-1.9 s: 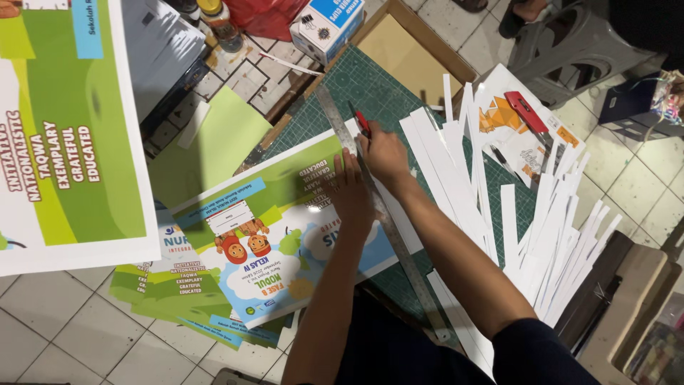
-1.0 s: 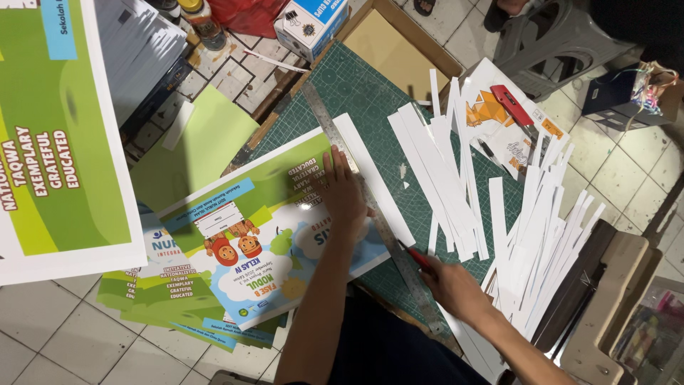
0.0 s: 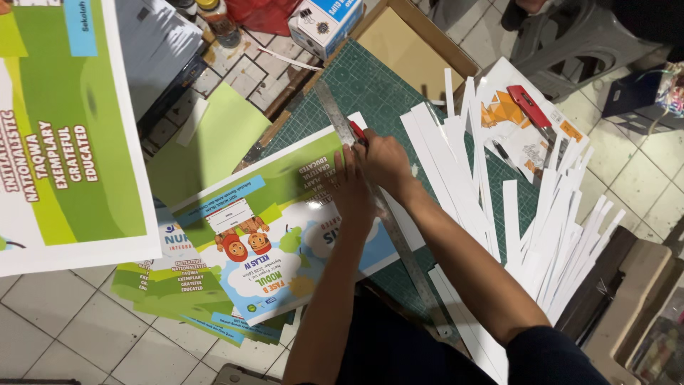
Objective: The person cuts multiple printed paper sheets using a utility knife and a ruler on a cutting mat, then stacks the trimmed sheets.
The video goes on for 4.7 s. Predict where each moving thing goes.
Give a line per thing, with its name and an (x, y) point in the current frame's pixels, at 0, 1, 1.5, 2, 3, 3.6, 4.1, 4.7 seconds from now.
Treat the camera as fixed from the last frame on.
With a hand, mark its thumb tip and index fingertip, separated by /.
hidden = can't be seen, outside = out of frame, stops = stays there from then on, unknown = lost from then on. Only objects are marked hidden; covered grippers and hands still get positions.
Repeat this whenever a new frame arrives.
red utility knife: (358, 132) (441, 272) (353, 123) (388, 193) (357, 115) (391, 202) (459, 271) (403, 211)
wide white paper offcut strips: (406, 222) (406, 222) (406, 222) (406, 222) (406, 222) (406, 222) (406, 222) (398, 189)
left hand: (365, 179)/(353, 150) (382, 210)/(351, 155) (361, 184)/(347, 151) (365, 180)/(349, 153) (364, 190)/(348, 156) (365, 188)/(349, 158) (377, 206)/(347, 161) (357, 188)/(344, 156)
right hand: (357, 146)/(364, 143) (440, 276)/(445, 279) (350, 137)/(358, 129) (391, 205)/(396, 197) (358, 134)/(365, 125) (393, 216)/(397, 206) (459, 283)/(463, 278) (385, 226)/(400, 225)

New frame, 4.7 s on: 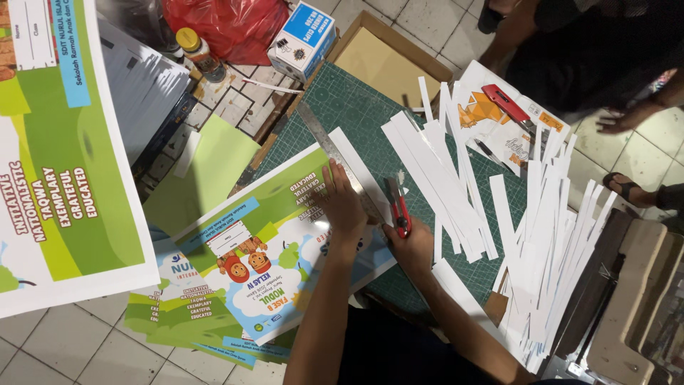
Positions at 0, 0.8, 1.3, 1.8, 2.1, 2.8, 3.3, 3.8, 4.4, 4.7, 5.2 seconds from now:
red utility knife: (400, 212) (415, 187) (343, 151) (381, 199) (475, 248) (496, 271) stops
long steel ruler: (371, 212) (378, 220) (377, 227) (377, 222) (377, 219) (386, 219) (390, 226) (378, 217) (394, 233) (386, 218) (421, 214)
stack of colorful printed sheets: (286, 241) (288, 242) (287, 244) (287, 244) (288, 245) (301, 245) (302, 247) (297, 243) (292, 241) (297, 232) (290, 255)
wide white paper offcut strips: (368, 184) (378, 180) (378, 180) (378, 180) (378, 180) (400, 175) (457, 189) (447, 186) stops
left hand: (353, 194)/(337, 165) (356, 194)/(339, 165) (357, 198)/(342, 165) (360, 197)/(339, 167) (358, 200)/(341, 166) (380, 223)/(339, 168) (380, 222)/(342, 171) (374, 224)/(333, 169) (243, 263)/(198, 277) (257, 286)/(238, 285) (235, 314)/(231, 305)
right hand: (384, 228)/(398, 226) (408, 202)/(417, 201) (344, 164)/(352, 159) (382, 212)/(385, 203) (467, 256)/(480, 248) (402, 212)/(419, 200) (470, 247)/(480, 235) (546, 317)/(553, 311) (408, 283)/(404, 259) (411, 273)/(417, 254) (433, 262)/(444, 244)

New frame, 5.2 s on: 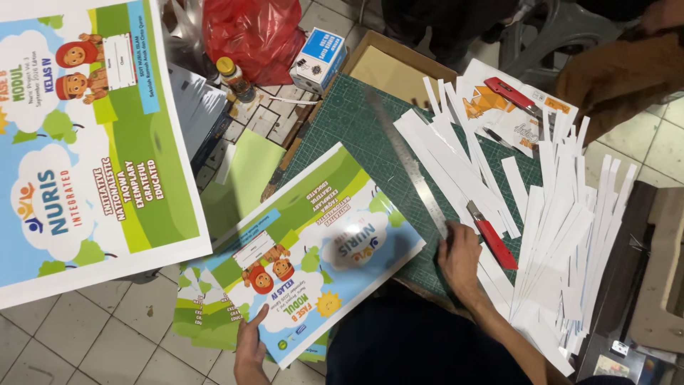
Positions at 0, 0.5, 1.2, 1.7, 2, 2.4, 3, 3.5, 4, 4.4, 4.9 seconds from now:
stack of colorful printed sheets: (313, 253) (315, 254) (326, 228) (392, 178) (382, 194) (367, 215) (426, 170) (407, 185) (371, 176) (371, 179) (369, 213)
left hand: (267, 307)/(263, 302) (252, 302)/(254, 299) (268, 265)/(260, 259) (293, 227)/(285, 221) (285, 234)/(277, 218) (268, 249)/(246, 223) (288, 231)/(284, 217) (291, 233)/(288, 216) (290, 223)/(287, 221) (289, 233)/(288, 262) (272, 242)/(258, 236)
right hand: (442, 240)/(450, 221) (404, 228)/(402, 236) (390, 208)/(390, 199) (469, 198)/(471, 190) (468, 221)/(468, 208) (463, 230)/(464, 211) (481, 222)/(484, 211) (461, 214)/(460, 209) (451, 218)/(450, 214) (453, 219)/(455, 215) (489, 217)/(488, 205)

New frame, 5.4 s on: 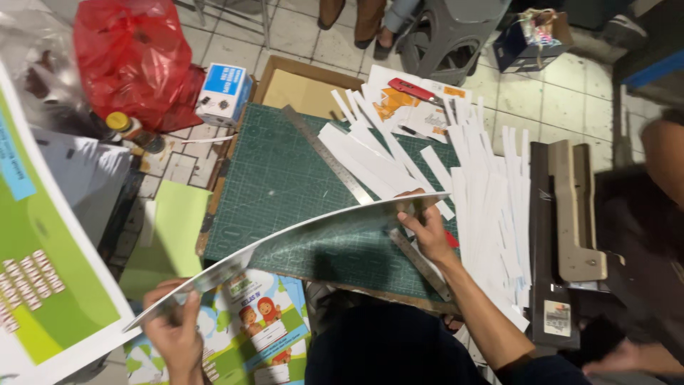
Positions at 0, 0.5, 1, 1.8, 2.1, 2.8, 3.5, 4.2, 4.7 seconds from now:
long steel ruler: (366, 201) (366, 201) (366, 201) (366, 201) (366, 201) (366, 201) (366, 201) (361, 195) (346, 183)
stack of colorful printed sheets: (294, 230) (307, 218) (329, 214) (311, 208) (281, 237) stops
left hand: (196, 296)/(180, 294) (200, 270)/(189, 269) (203, 261)/(199, 255) (209, 196)/(192, 177) (243, 176)/(238, 152) (249, 182)/(244, 157) (304, 191)/(302, 183) (303, 198)/(301, 185) (304, 198)/(300, 184)
right hand: (401, 215)/(401, 205) (398, 218)/(400, 220) (407, 234)/(410, 229) (390, 258)/(392, 258) (353, 283)/(352, 277) (356, 292)/(353, 277) (356, 285)/(353, 278) (410, 260)/(419, 253) (391, 254)/(399, 242)

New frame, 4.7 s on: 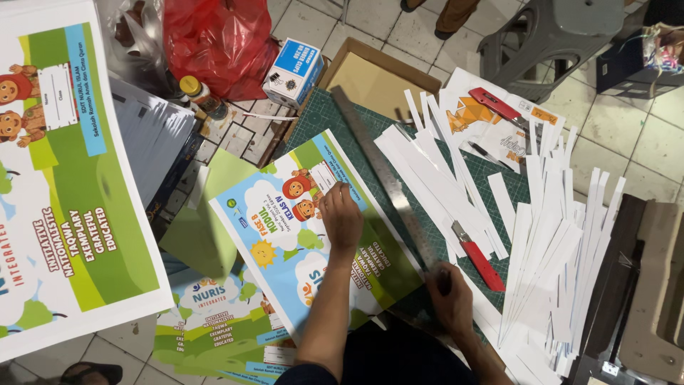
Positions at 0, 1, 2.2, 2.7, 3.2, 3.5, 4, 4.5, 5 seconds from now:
long steel ruler: (398, 200) (369, 204) (365, 204) (366, 204) (368, 203) (367, 202) (370, 209) (372, 211) (368, 216)
left hand: (347, 199)/(346, 185) (355, 194)/(344, 173) (354, 195)/(341, 175) (355, 198)/(342, 177) (355, 198)/(343, 177) (356, 200)/(343, 178) (359, 203)/(346, 182) (382, 231)/(344, 184) (373, 233)/(341, 183)
right hand: (427, 277)/(439, 266) (422, 299)/(429, 280) (422, 301)/(430, 286) (423, 301)/(431, 287) (422, 306)/(424, 291) (427, 306)/(428, 289) (429, 306)/(431, 289) (430, 306)/(432, 289) (459, 278)/(474, 262)

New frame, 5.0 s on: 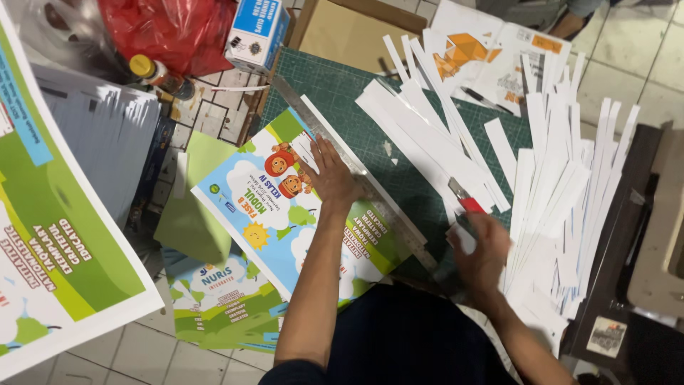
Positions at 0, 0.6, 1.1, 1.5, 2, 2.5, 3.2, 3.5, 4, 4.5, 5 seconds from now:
red utility knife: (469, 204) (435, 165) (304, 90) (311, 102) (385, 192) (437, 255) (310, 84) (308, 92) (372, 174) (444, 261) (333, 104)
left hand: (363, 191)/(322, 141) (344, 161)/(321, 136) (342, 163)/(323, 139) (343, 163)/(323, 134) (346, 161)/(324, 136) (346, 169)/(321, 138) (344, 161)/(323, 132) (348, 167)/(329, 134) (345, 156)/(325, 131) (347, 163)/(324, 136) (343, 152)/(320, 128)
right hand: (453, 232)/(468, 215) (440, 178)/(434, 177) (306, 102)/(313, 95) (314, 114)/(322, 110) (389, 205)/(393, 195) (441, 271)/(442, 257) (312, 100)/(317, 88) (310, 107)/(317, 99) (375, 186)/(378, 176) (450, 277)/(454, 260) (334, 117)/(339, 108)

